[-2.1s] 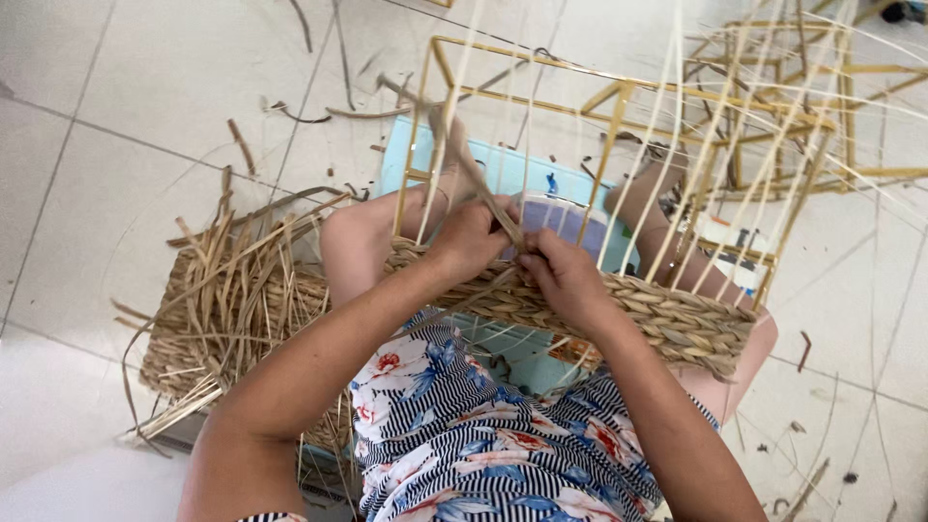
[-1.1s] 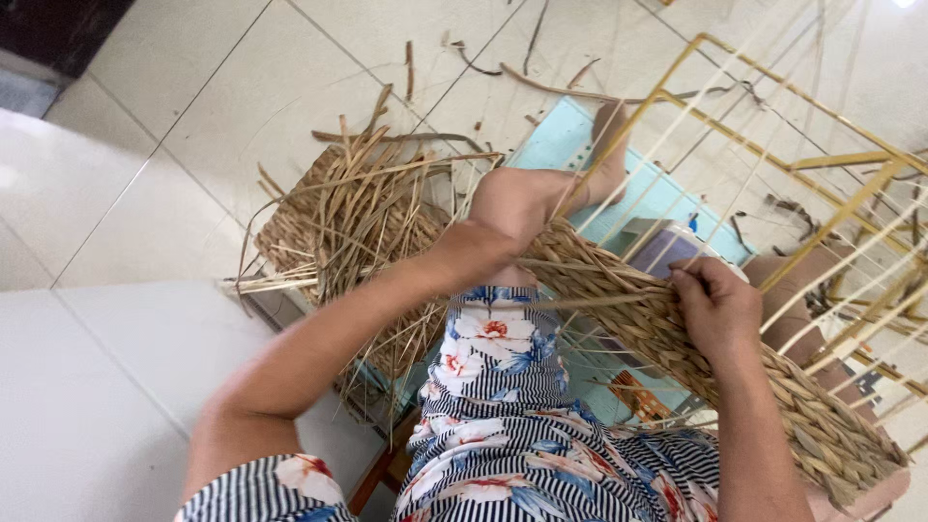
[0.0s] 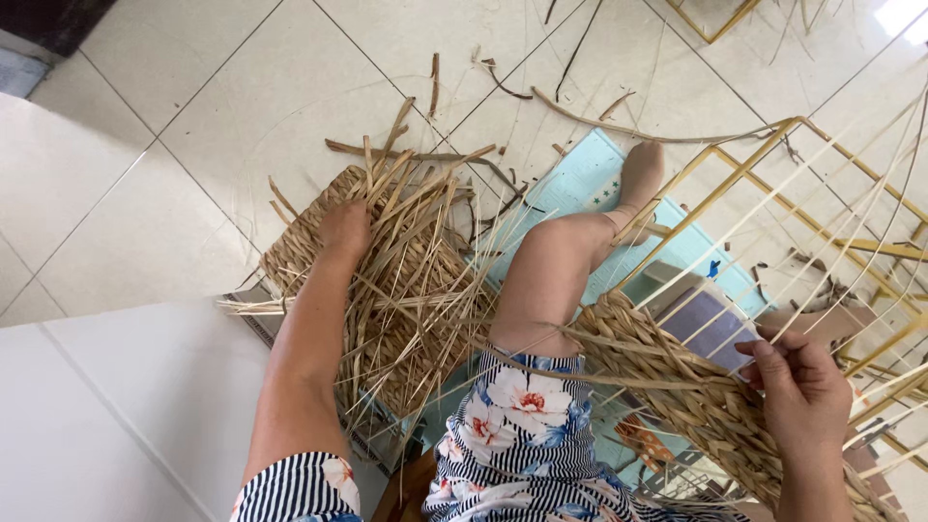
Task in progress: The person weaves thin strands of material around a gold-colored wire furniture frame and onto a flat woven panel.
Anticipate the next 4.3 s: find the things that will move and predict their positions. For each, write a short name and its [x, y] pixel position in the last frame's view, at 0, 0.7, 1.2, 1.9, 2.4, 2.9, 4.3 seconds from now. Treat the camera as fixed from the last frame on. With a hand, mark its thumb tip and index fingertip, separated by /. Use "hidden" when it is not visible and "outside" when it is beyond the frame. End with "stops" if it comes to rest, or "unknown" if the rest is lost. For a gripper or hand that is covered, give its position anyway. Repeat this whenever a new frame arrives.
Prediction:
gold wire frame with woven panel: [783, 341] [823, 389] [860, 421] [883, 414] [881, 406] [860, 403] [861, 399]
dried brown weaving strand: hidden hidden [452, 273] [670, 305] [542, 327] [545, 332] [547, 310]
dried brown weaving strand: [594, 378] [605, 382] [630, 391] [630, 391] hidden hidden hidden
left hand: [364, 213]/[364, 215] [353, 259]/[344, 250] [426, 293]/[433, 286] [353, 269]/[347, 213] [691, 429]/[688, 404] [710, 379]/[703, 372] [682, 379]/[696, 370]
right hand: [765, 347]/[764, 339] [718, 359]/[714, 354] [761, 382]/[780, 366] outside [785, 404]/[774, 395] [721, 425]/[721, 410] [703, 373]/[712, 365]

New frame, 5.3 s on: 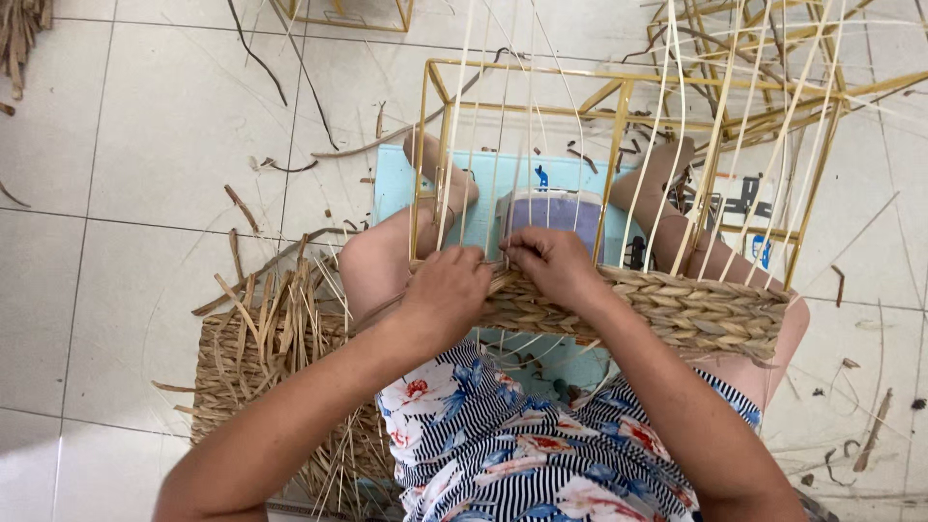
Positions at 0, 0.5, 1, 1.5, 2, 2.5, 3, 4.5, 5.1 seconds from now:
dried brown weaving strand: [380, 307] [368, 237] [410, 180] [445, 306] [353, 278] [343, 230] [444, 213] [333, 241] [354, 224]
left hand: [493, 285]/[482, 269] [474, 257]/[471, 247] [488, 231]/[491, 242] [437, 225]/[430, 211] [449, 267]/[459, 252] [448, 263]/[448, 253] [453, 239]/[457, 241] [419, 282]/[421, 268] [385, 236]/[416, 254]
right hand: [512, 252]/[507, 242] [488, 265]/[496, 256] [506, 260]/[508, 251] [492, 251]/[490, 244] [494, 247]/[489, 242] [469, 261]/[471, 252] [477, 262]/[472, 252] [444, 260]/[447, 250] [453, 252]/[460, 244]

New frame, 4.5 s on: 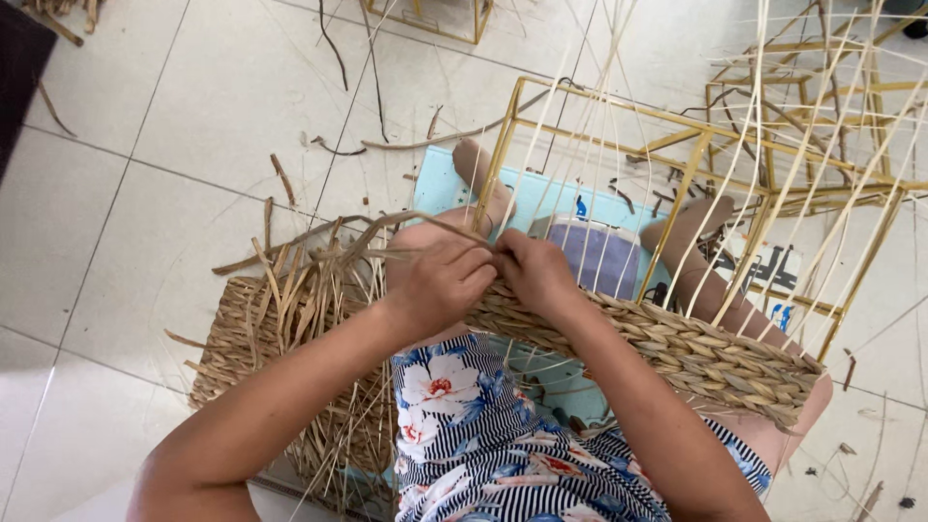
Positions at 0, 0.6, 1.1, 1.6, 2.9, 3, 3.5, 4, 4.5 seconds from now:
dried brown weaving strand: [399, 218] [422, 206] [414, 87] [360, 242] [509, 147] [531, 170] [461, 211] [433, 186] [559, 254]
left hand: [477, 276]/[483, 262] [455, 224]/[479, 248] [462, 263]/[464, 247] [466, 277]/[461, 274] [475, 231]/[490, 211] [465, 226]/[476, 216] [427, 223]/[429, 212] [411, 221]/[412, 205] [457, 254]/[456, 239]
right hand: [496, 261]/[500, 251] [505, 255]/[513, 249] [489, 274]/[490, 258] [504, 246]/[505, 254] [482, 254]/[477, 247] [484, 255]/[480, 248] [484, 257]/[480, 249] [484, 254]/[487, 241] [481, 262]/[480, 254]

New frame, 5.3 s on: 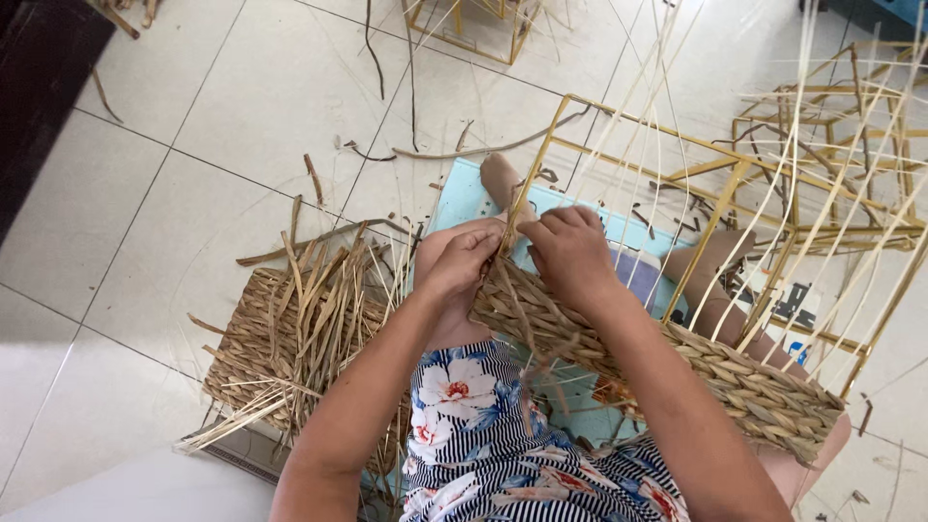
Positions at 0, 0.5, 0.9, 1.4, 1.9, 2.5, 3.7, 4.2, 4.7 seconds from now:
gold wire frame with woven panel: [684, 283] [686, 275] [688, 278] [698, 282] [686, 272] [695, 276] [697, 271] [692, 267] [707, 266]
dried brown weaving strand: [519, 319] [479, 303] [501, 308] [567, 245] [578, 186] hidden [674, 227] [766, 204] [796, 198]
dried brown weaving strand: hidden hidden hidden [533, 350] [530, 350] [535, 350] [572, 320] [572, 320] [582, 309]
left hand: [501, 235]/[509, 245] [499, 247]/[511, 249] [500, 245]/[504, 244] [523, 261]/[522, 255] [505, 260]/[508, 252] [528, 258]/[519, 259] [541, 263]/[540, 252] [545, 268]/[535, 269] [555, 264]/[549, 252]
right hand: [532, 248]/[521, 222] [495, 267]/[493, 252] [536, 348]/[532, 334] [570, 362]/[558, 343] [525, 256]/[531, 240] [562, 287]/[567, 274] [595, 257]/[563, 276] [625, 300]/[630, 286] [600, 314]/[605, 306]

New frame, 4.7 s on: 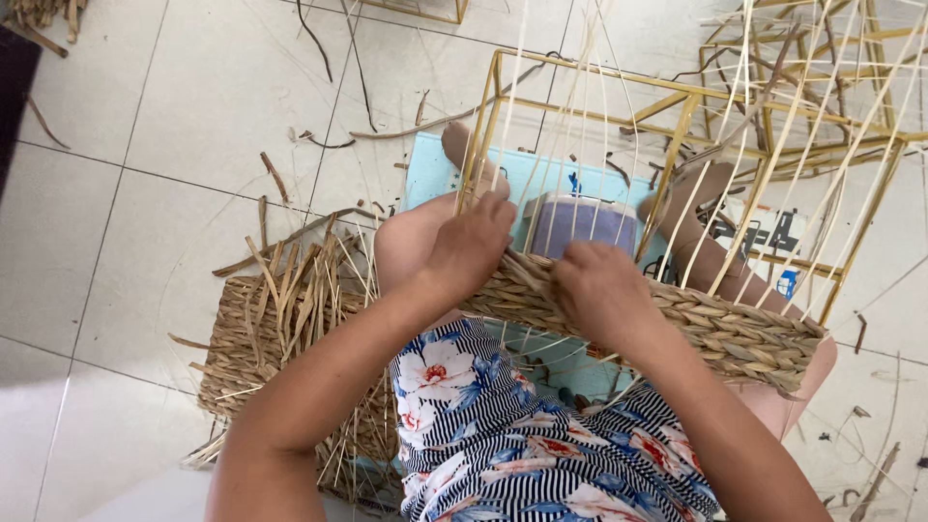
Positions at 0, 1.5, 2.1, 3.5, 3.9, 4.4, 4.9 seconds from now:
gold wire frame with woven panel: [655, 218] [656, 217] [653, 209] [641, 192] [640, 198] stops
dried brown weaving strand: [534, 283] [578, 379] [504, 349] stops
long tan weaving strand: hidden hidden hidden hidden hidden [367, 348] [424, 333]
left hand: [509, 240]/[501, 229] [511, 251]/[516, 240] [518, 233]/[519, 234] [317, 359]/[266, 360] [348, 326]/[333, 325] [360, 356]/[360, 349] [372, 369]/[371, 368]
right hand: [558, 284]/[562, 275] [535, 256]/[522, 230] [542, 264]/[547, 254] [615, 259]/[630, 251] [598, 264]/[615, 258] [449, 335]/[433, 287] [483, 304]/[473, 298]

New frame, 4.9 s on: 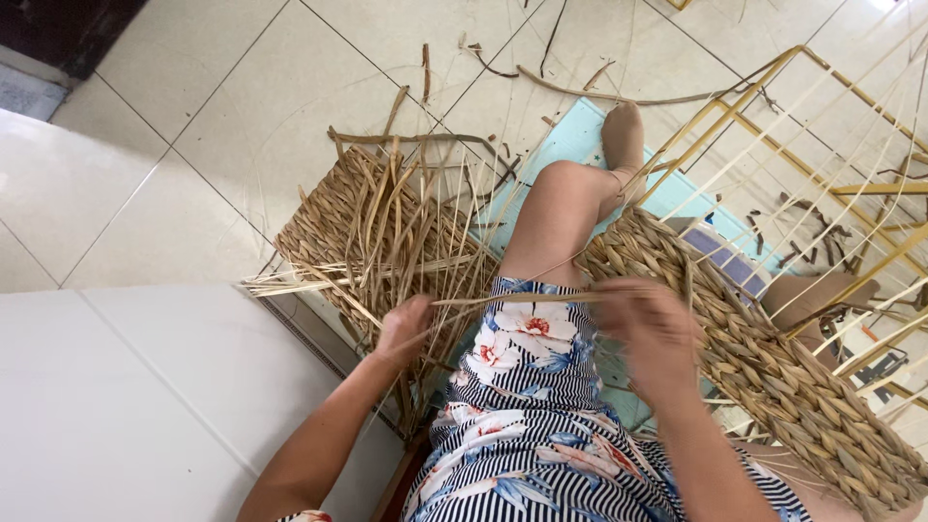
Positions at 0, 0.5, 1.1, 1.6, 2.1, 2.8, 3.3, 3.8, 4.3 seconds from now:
long tan weaving strand: [515, 299] [473, 287] [402, 268] [518, 293] [590, 306] [663, 325] [698, 320] [793, 367] [830, 381]
left hand: [432, 306]/[431, 305] [430, 278]/[426, 279] [336, 231]/[350, 243] [591, 421]/[585, 407] [493, 250]/[498, 244] [637, 317]/[660, 307] [681, 312]/[672, 301] [654, 262]/[657, 252] [678, 241]/[693, 222]
right hand: [616, 303]/[608, 292] [837, 360]/[834, 351] [849, 357]/[841, 340] [573, 358]/[565, 359] [704, 409]/[699, 404] [676, 339]/[691, 329] [703, 330]/[718, 318] [696, 279]/[699, 281] [687, 274]/[688, 264]

